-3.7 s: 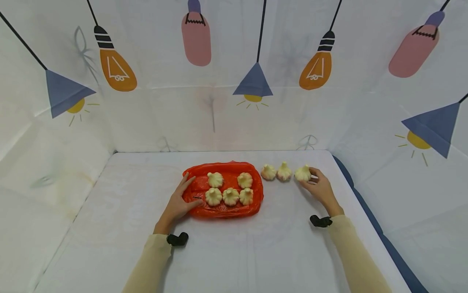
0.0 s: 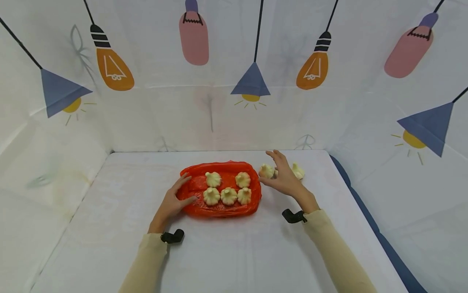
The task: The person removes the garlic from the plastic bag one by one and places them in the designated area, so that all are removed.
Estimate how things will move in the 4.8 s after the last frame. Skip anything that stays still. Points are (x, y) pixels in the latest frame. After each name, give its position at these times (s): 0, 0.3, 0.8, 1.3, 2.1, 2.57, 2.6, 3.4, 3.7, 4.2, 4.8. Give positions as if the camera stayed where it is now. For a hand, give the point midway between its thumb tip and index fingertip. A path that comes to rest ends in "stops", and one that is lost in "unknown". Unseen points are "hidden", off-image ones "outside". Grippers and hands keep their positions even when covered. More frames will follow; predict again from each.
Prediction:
right hand: (264, 166) (257, 166) (248, 165) (232, 166) (218, 169) (215, 174) (215, 175) (213, 180) stops

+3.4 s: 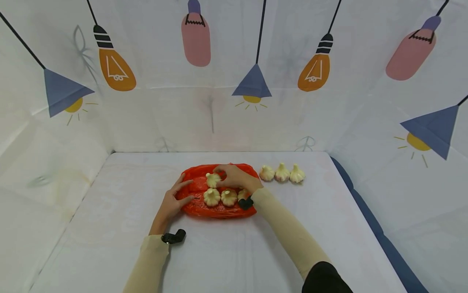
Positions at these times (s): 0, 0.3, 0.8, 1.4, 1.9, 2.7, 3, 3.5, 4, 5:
white garlic bulb: (214, 180) (213, 181) (211, 181) (212, 181) (212, 181) (218, 176) (223, 175) (229, 171) (241, 168) (274, 167)
right hand: (213, 181) (213, 182) (211, 182) (212, 182) (213, 181) (219, 178) (224, 176) (232, 173) (245, 170) (280, 171)

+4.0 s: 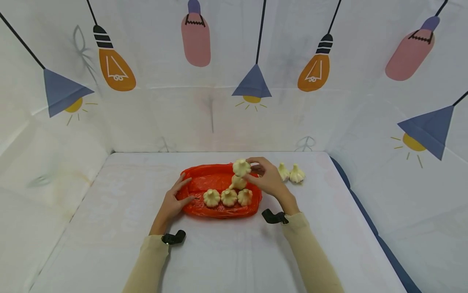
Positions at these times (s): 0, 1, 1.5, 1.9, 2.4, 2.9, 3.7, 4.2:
white garlic bulb: (241, 168) (275, 167) (295, 168) (305, 170) (313, 173) stops
right hand: (245, 170) (280, 171) (301, 172) (312, 173) (319, 176) stops

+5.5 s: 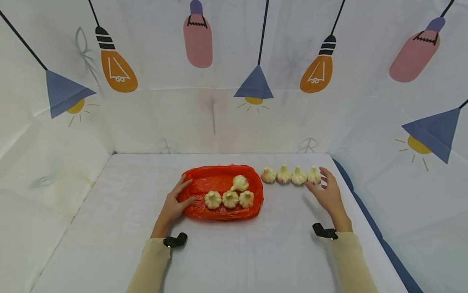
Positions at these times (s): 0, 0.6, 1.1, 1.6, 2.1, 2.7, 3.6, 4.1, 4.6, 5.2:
right hand: (317, 177) (286, 175) (258, 173) (241, 173) (233, 178) (236, 184) (239, 185) (238, 185) (235, 182) (239, 179)

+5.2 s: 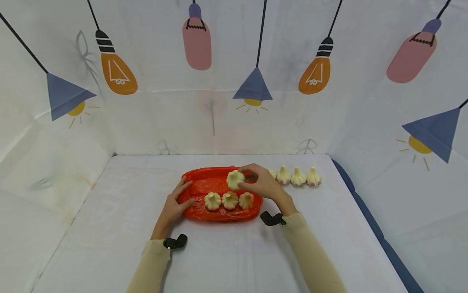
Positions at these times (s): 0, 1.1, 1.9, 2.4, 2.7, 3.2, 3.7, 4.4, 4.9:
white garlic bulb: (235, 180) (274, 186) (275, 191) stops
right hand: (238, 180) (280, 190) (281, 195) (279, 196) stops

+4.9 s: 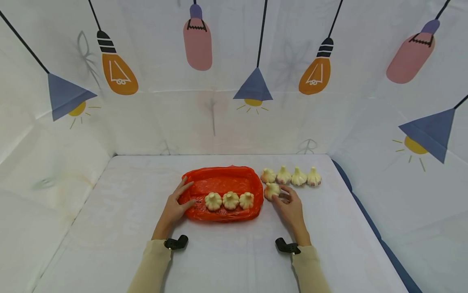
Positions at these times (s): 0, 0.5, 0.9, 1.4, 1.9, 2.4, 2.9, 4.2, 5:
right hand: (278, 193) (280, 187) (272, 179) (250, 179) (236, 179) (224, 183) (215, 194) (212, 203) (213, 203)

